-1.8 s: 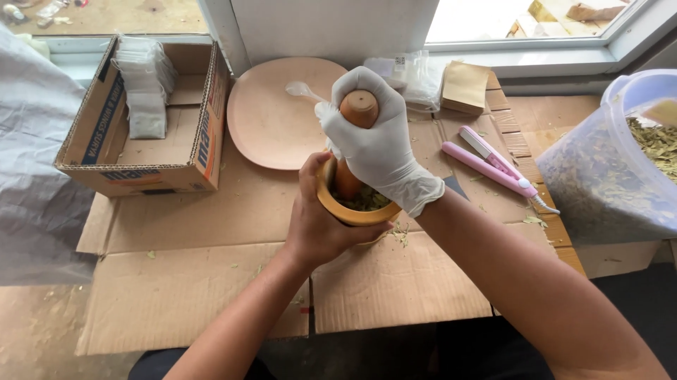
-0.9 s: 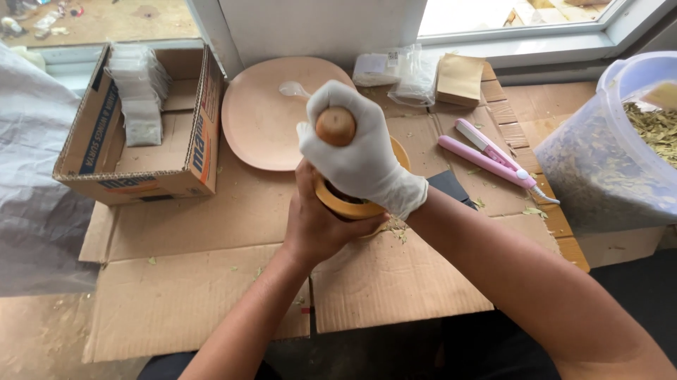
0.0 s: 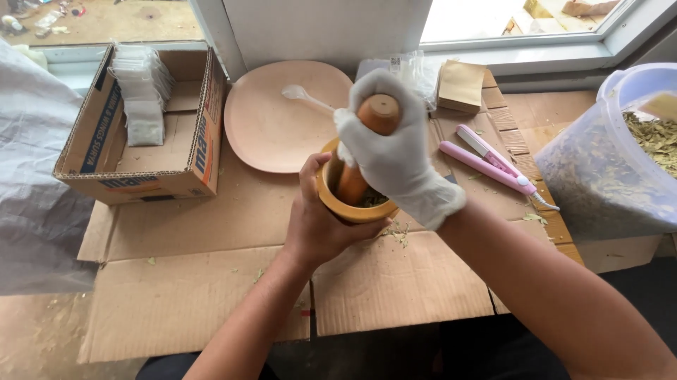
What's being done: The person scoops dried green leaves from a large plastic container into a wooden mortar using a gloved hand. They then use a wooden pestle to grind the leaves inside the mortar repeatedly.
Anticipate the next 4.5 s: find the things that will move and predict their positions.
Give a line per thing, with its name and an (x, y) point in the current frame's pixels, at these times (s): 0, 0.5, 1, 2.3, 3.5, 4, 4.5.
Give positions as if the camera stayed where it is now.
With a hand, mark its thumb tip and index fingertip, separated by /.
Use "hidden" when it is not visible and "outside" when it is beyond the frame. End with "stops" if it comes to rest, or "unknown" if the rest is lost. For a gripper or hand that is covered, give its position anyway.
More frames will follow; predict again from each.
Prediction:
wooden pestle: (363, 154) (355, 140) (366, 152) (370, 154) (353, 152) (384, 134) (371, 152)
right hand: (335, 109)/(356, 120) (331, 90)/(347, 94) (340, 109)/(351, 106) (350, 107)/(367, 107) (323, 113)/(330, 108) (366, 95)/(379, 102) (350, 122)/(356, 107)

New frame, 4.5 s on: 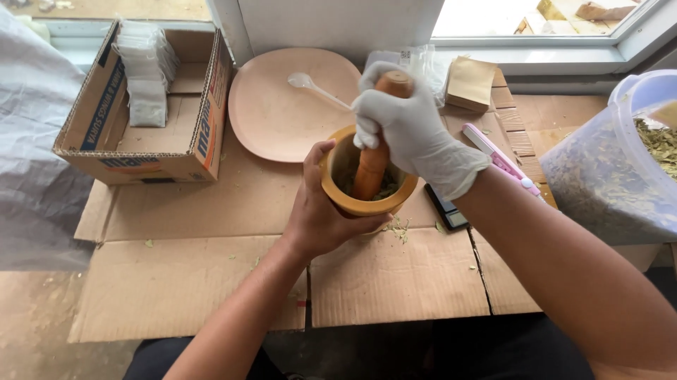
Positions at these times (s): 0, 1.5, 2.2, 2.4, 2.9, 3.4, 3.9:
wooden pestle: (378, 144) (349, 145) (381, 148) (366, 154) (362, 143) (369, 147) (380, 151)
right hand: (358, 112)/(365, 97) (326, 140)/(337, 130) (350, 119)/(357, 117) (339, 126)/(345, 123) (345, 110)/(358, 113) (343, 117)/(347, 114) (344, 116)/(362, 120)

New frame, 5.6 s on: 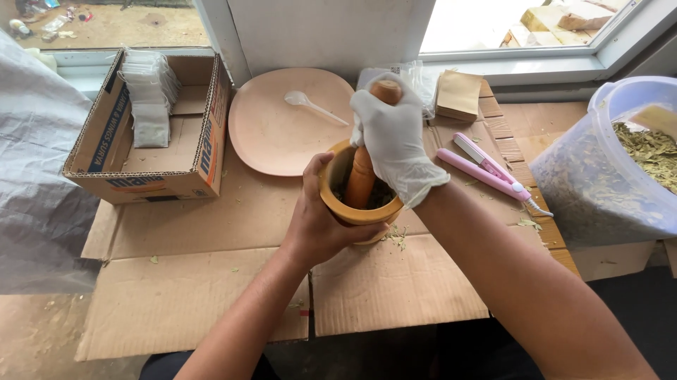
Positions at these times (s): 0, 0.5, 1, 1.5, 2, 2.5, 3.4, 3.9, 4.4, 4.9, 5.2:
wooden pestle: (369, 150) (366, 147) (346, 147) (409, 140) (396, 151) (348, 149) (356, 158) (359, 159) (337, 159) (337, 157) (343, 171)
wooden mortar: (363, 191) (363, 190) (361, 194) (364, 189) (357, 186) (343, 184) (349, 190) stops
left hand: (386, 228)/(331, 151) (386, 227)/(330, 149) (384, 226)/(328, 152) (375, 232)/(327, 162) (375, 230)/(318, 159) (371, 220)/(307, 152) (373, 223)/(322, 157) (371, 225)/(321, 161) (373, 224)/(319, 148) (372, 225)/(318, 149) (371, 223)/(312, 146)
right hand: (359, 102)/(361, 100) (356, 101)/(360, 97) (320, 129)/(329, 123) (402, 103)/(418, 108) (356, 123)/(382, 124) (335, 116)/(348, 121) (329, 139)/(337, 134) (335, 146)/(339, 134) (307, 145)/(318, 139) (312, 135)/(317, 131) (311, 166)/(314, 163)

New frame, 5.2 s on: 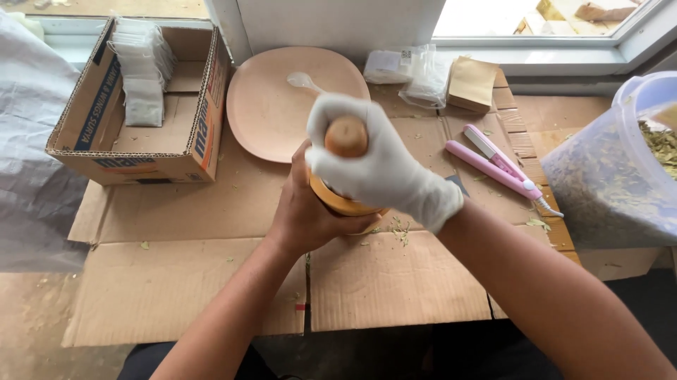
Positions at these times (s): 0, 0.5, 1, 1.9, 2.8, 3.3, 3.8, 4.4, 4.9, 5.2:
wooden pestle: (349, 160) (336, 139) (364, 129) (361, 146) (354, 141) (343, 159) (366, 141) (390, 136) (356, 145) (344, 140)
left hand: (375, 217)/(316, 131) (377, 218)/(322, 137) (372, 217)/(324, 143) stops
right hand: (314, 153)/(318, 150) (304, 109)/(318, 110) (335, 80)/(349, 88) (334, 113)/(339, 110) (318, 95)/(334, 100) (298, 138)/(311, 138) (335, 105)/(352, 102) (369, 122)/(388, 111) (330, 106)/(352, 117) (311, 92)/(333, 102)

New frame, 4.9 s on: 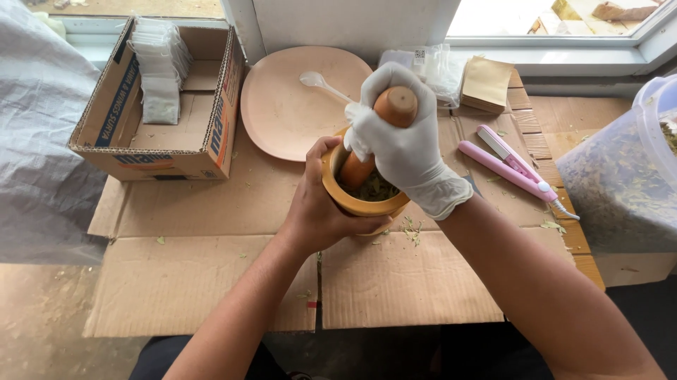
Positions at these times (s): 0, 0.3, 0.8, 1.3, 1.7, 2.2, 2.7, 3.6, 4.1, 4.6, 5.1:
wooden pestle: (373, 144) (361, 138) (349, 172) (371, 143) (344, 159) (369, 139) (391, 131) (385, 133) (409, 152) (367, 135) (375, 140)
left hand: (386, 221)/(343, 144) (384, 221)/(339, 145) (387, 218)/(357, 173) (385, 223)/(331, 140) (395, 215)/(334, 141) (386, 219)/(336, 139) (386, 220)/(335, 141) (387, 219)/(337, 141) stops
right hand: (348, 104)/(371, 115) (329, 90)/(351, 100) (314, 167)/(323, 168) (338, 107)/(352, 102) (312, 137)/(314, 131) (342, 105)/(352, 99) (379, 84)/(398, 93) (369, 85)/(388, 91) (401, 110)/(420, 119) (334, 94)/(355, 96) (351, 108)/(360, 97)

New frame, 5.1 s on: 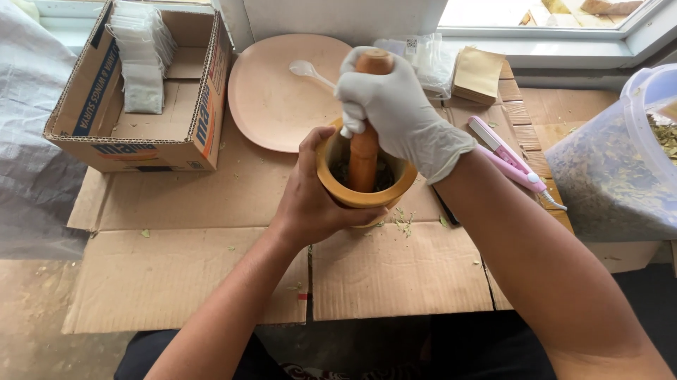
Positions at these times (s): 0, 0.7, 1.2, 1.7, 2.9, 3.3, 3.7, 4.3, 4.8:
wooden pestle: (366, 129) (343, 154) (357, 133) (378, 131) (385, 146) (368, 128) (379, 129) (371, 141) (351, 132)
left hand: (380, 214)/(332, 131) (383, 212)/(344, 159) (378, 216)/(333, 135) (380, 215)/(333, 135) (381, 213)/(331, 133) (379, 214)/(331, 136) (372, 207)/(335, 127) (377, 207)/(325, 114) (376, 198)/(337, 120)
right hand: (342, 96)/(351, 85) (309, 144)/(312, 138) (326, 106)/(330, 95) (346, 103)/(370, 109) (358, 120)/(370, 119) (338, 81)/(367, 85) (351, 89)/(372, 99) (337, 119)/(344, 111) (312, 106)/(332, 100)

